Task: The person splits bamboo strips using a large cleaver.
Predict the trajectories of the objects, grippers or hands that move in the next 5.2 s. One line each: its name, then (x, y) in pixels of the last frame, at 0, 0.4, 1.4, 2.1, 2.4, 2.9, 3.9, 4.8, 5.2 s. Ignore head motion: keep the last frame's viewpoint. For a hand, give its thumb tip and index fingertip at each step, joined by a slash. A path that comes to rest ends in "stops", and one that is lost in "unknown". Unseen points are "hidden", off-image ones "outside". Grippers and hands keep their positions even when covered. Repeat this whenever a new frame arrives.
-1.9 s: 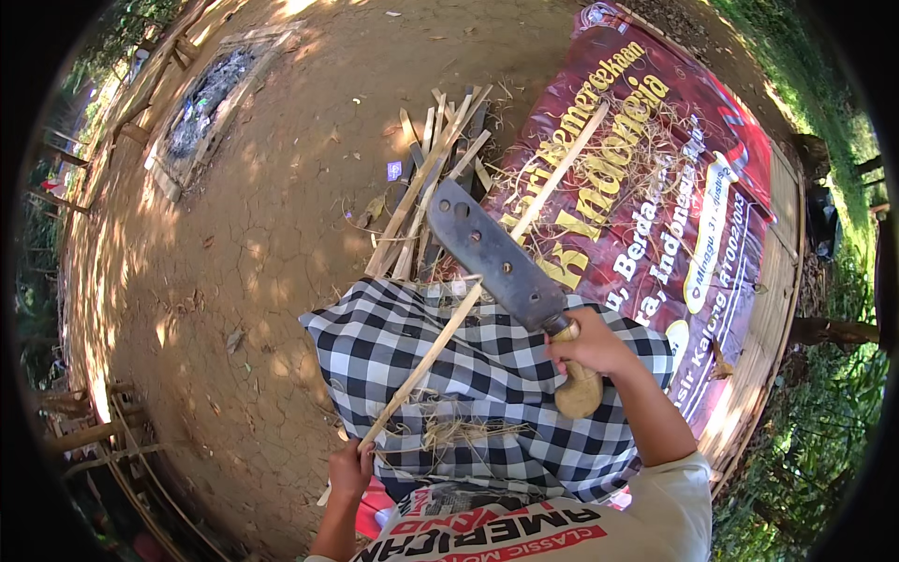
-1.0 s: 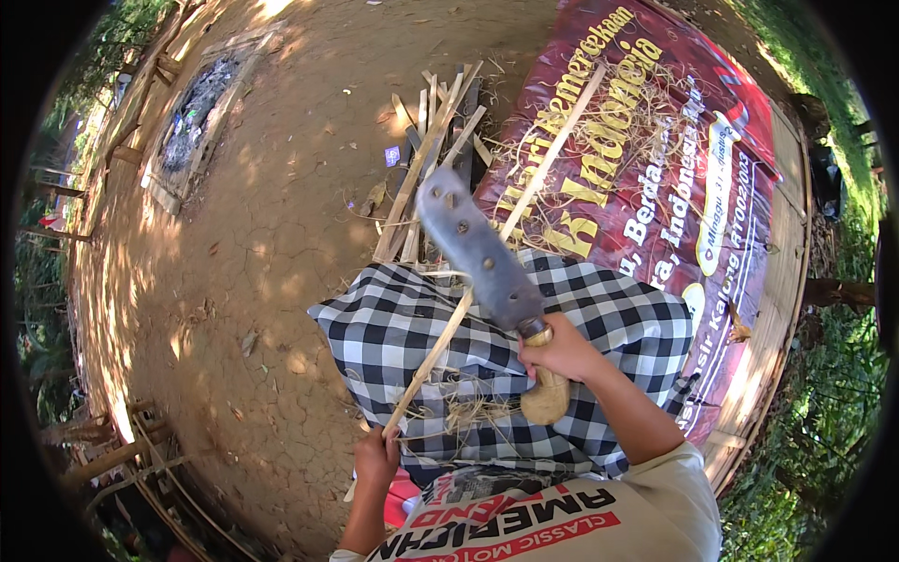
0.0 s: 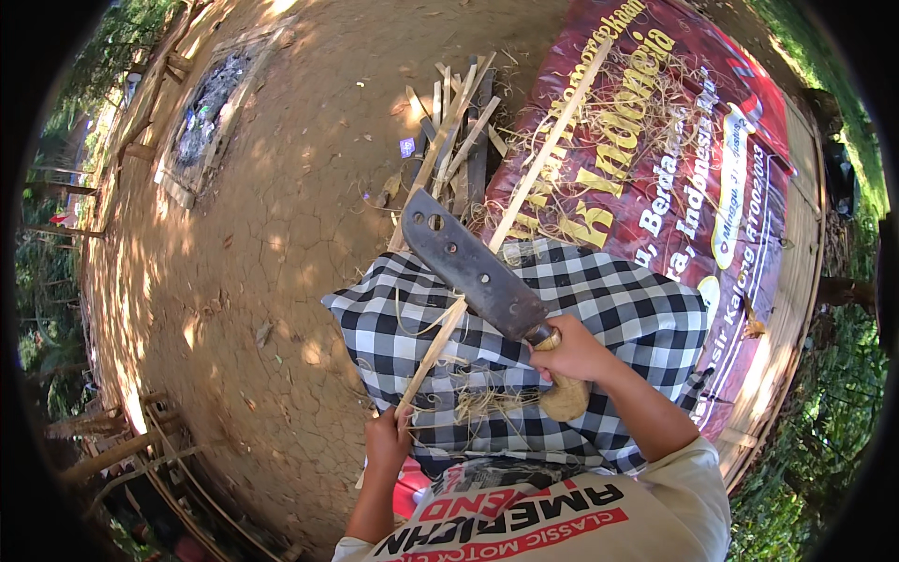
large steel cleaver with wooden handle: (493, 288) (485, 303) (489, 313) (526, 270) (479, 323) (506, 292) (477, 323) (474, 329) (491, 308)
long bamboo strip: (494, 246) (498, 254) (493, 263) (495, 262) (490, 257) (500, 259) (489, 264) (485, 262) (493, 267)
right hand: (533, 363)/(534, 354) (536, 370)/(535, 362) (536, 388)/(529, 375) (545, 360)/(545, 349) (521, 397)/(520, 387) (532, 376)/(530, 364) (525, 396)/(519, 382) (523, 399)/(519, 386) (527, 389)/(524, 377)

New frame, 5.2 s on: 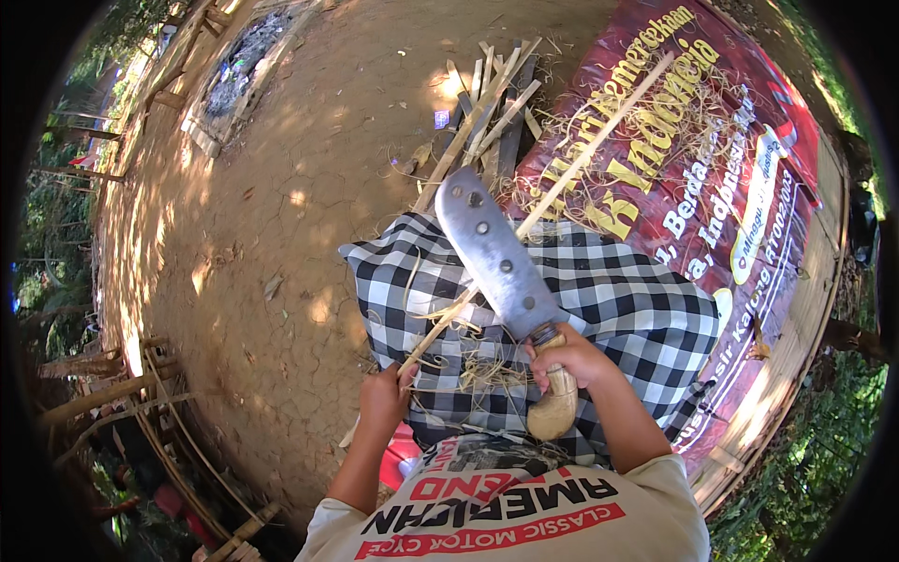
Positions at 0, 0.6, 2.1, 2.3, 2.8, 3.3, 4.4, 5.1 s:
large steel cleaver with wooden handle: (508, 278) (489, 299) (526, 261) (517, 269) (559, 237) (548, 231) (504, 272) (543, 233)
long bamboo strip: (514, 240) (511, 241) (523, 245) (530, 243) (543, 250) (528, 240) (519, 236) (519, 230)
left hand: (414, 365)/(403, 378) (416, 366)/(404, 378) (409, 357)/(397, 387) (405, 354)/(387, 384) (397, 351)/(374, 380) stops
right hand: (534, 364)/(532, 352) (528, 378)/(523, 366) (537, 348)/(539, 340) (547, 352)/(547, 343) (569, 331)/(571, 323) (556, 325)/(559, 318) (538, 352)/(537, 341) (554, 330)/(555, 319)

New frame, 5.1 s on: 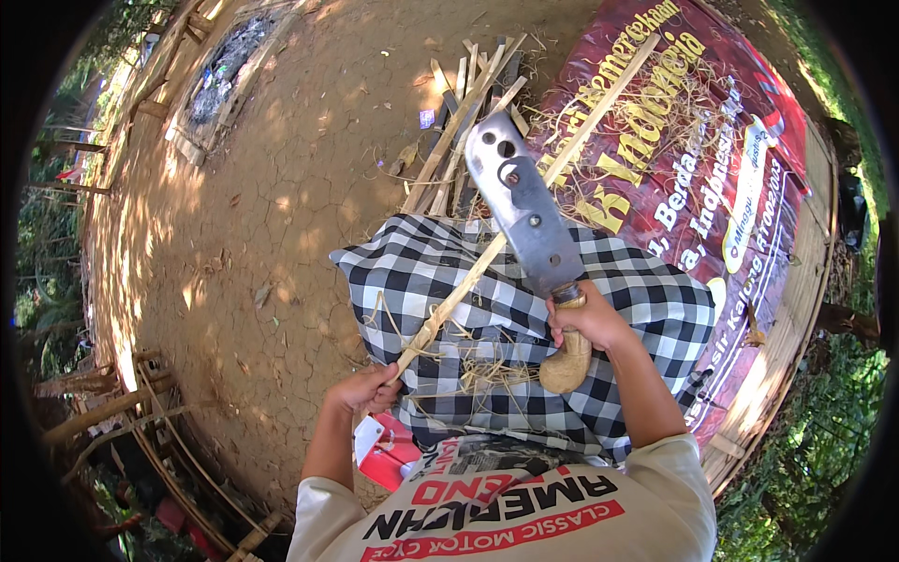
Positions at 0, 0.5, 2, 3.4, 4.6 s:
large steel cleaver with wooden handle: (537, 232) (496, 274) (515, 243) (489, 277) (486, 280)
right hand: (552, 328)/(552, 317) (549, 358)/(542, 343) (537, 343)/(535, 331) (530, 343)/(531, 338) (530, 352)/(525, 346)

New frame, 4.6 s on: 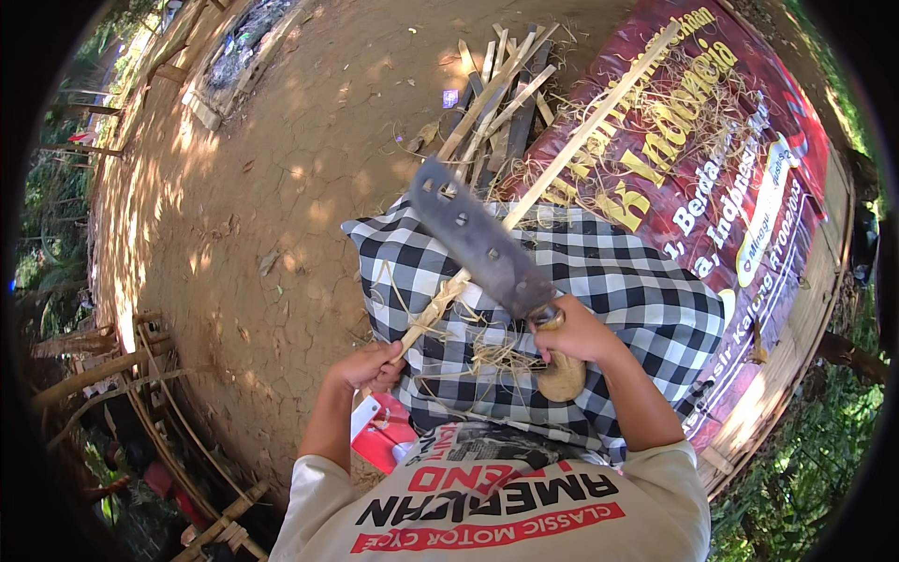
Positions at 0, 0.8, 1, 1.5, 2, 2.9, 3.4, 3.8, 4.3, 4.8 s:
large steel cleaver with wooden handle: (499, 264) (542, 220) (609, 182) (491, 260) (507, 271) (492, 285) (521, 275) (606, 212) (673, 152) (789, 136)
long bamboo strip: (511, 221) (515, 215) (515, 205) (520, 209) (521, 225) (524, 223) (521, 221) (518, 230) (535, 210) (531, 202)
left hand: (396, 340)/(377, 371) (400, 342)/(379, 372) (402, 344)/(386, 377) (387, 349)/(379, 366) (388, 379)/(381, 390) (390, 378)/(384, 389) (395, 375)/(389, 385) (397, 375)/(391, 383) (397, 374)/(388, 385) (390, 375)/(385, 385)
right hand: (537, 342)/(532, 335) (559, 309)/(562, 304) (602, 273)/(614, 271) (566, 321)/(579, 293) (574, 299)/(585, 271) (557, 306)/(570, 288) (584, 289)/(598, 272) (667, 246)/(681, 241) (717, 196)/(730, 196) (785, 184)/(791, 191)

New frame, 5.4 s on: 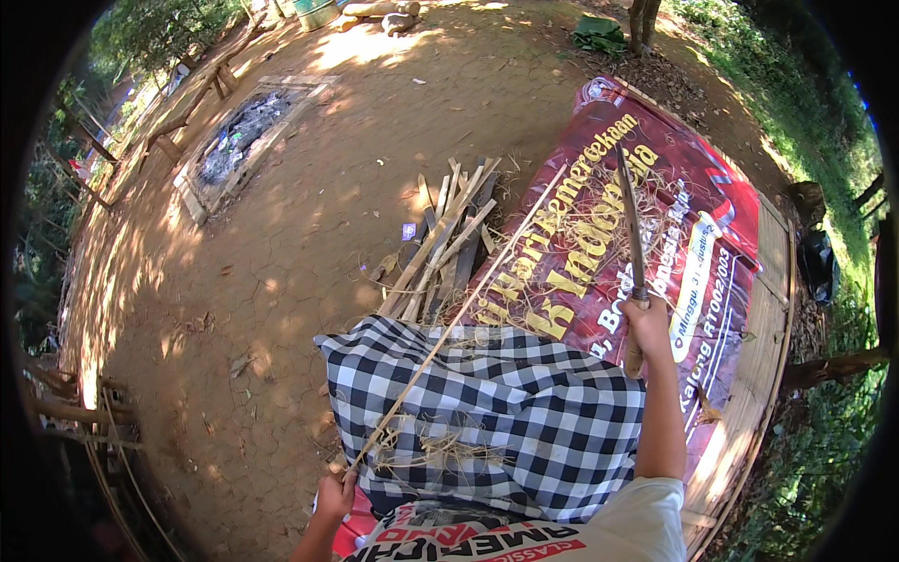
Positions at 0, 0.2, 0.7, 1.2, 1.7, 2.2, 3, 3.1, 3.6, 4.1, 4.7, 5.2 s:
large steel cleaver with wooden handle: (634, 253) (533, 273) (413, 397) (444, 382) (586, 247) (431, 369) (561, 232) (571, 220) (563, 224) (649, 201) (645, 277) (437, 341)
long bamboo strip: (451, 329) (453, 324) (456, 329) (455, 326) (466, 340) (458, 320) (451, 333) (453, 330) (456, 325) (459, 322) stops
right hand: (622, 305)/(629, 310) (563, 333)/(574, 330) (468, 408)/(475, 394) (499, 385)/(504, 369) (618, 289)/(627, 283) (489, 374)/(493, 360) (605, 262)/(612, 255) (609, 254)/(616, 249) (601, 267)/(608, 260) (653, 245)/(661, 249) (622, 306)/(622, 304) (498, 382)/(508, 372)

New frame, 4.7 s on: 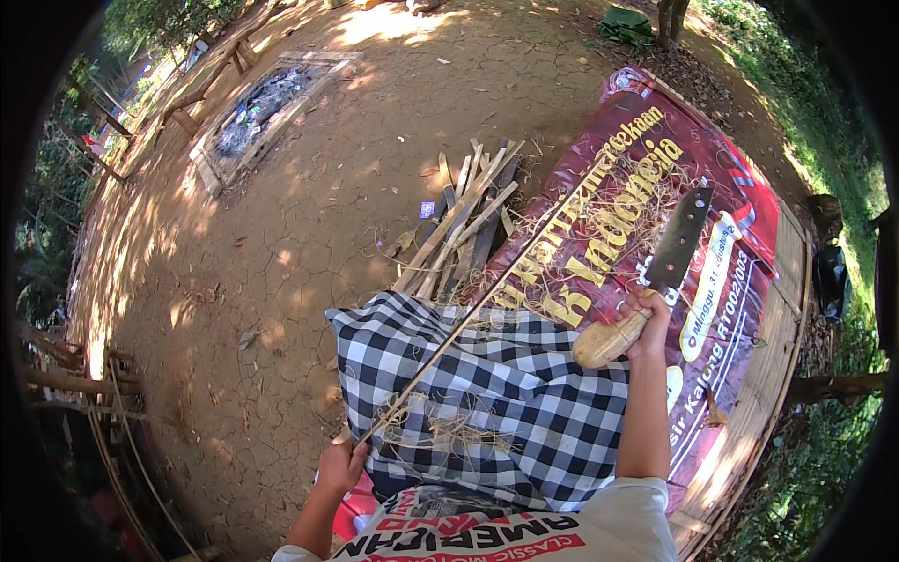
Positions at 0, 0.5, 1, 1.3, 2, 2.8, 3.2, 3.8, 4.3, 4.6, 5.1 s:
large steel cleaver with wooden handle: (666, 270) (452, 321) (437, 371) (556, 230) (446, 355) (521, 270) (457, 337) (666, 227) (675, 246) (643, 239) (434, 382)
long bamboo strip: (472, 313) (478, 309) (479, 316) (475, 329) (469, 316) (479, 327) (478, 319) (491, 318) (477, 315) stops
right hand: (641, 298)/(641, 296) (512, 366)/(522, 357) (493, 376)/(500, 362) (579, 286)/(587, 281) (504, 366)/(512, 353) (562, 313)/(568, 308) (517, 347)/(523, 335) (679, 272)/(687, 274) (659, 287)/(659, 292) (617, 310)/(623, 308) (493, 396)/(491, 377)

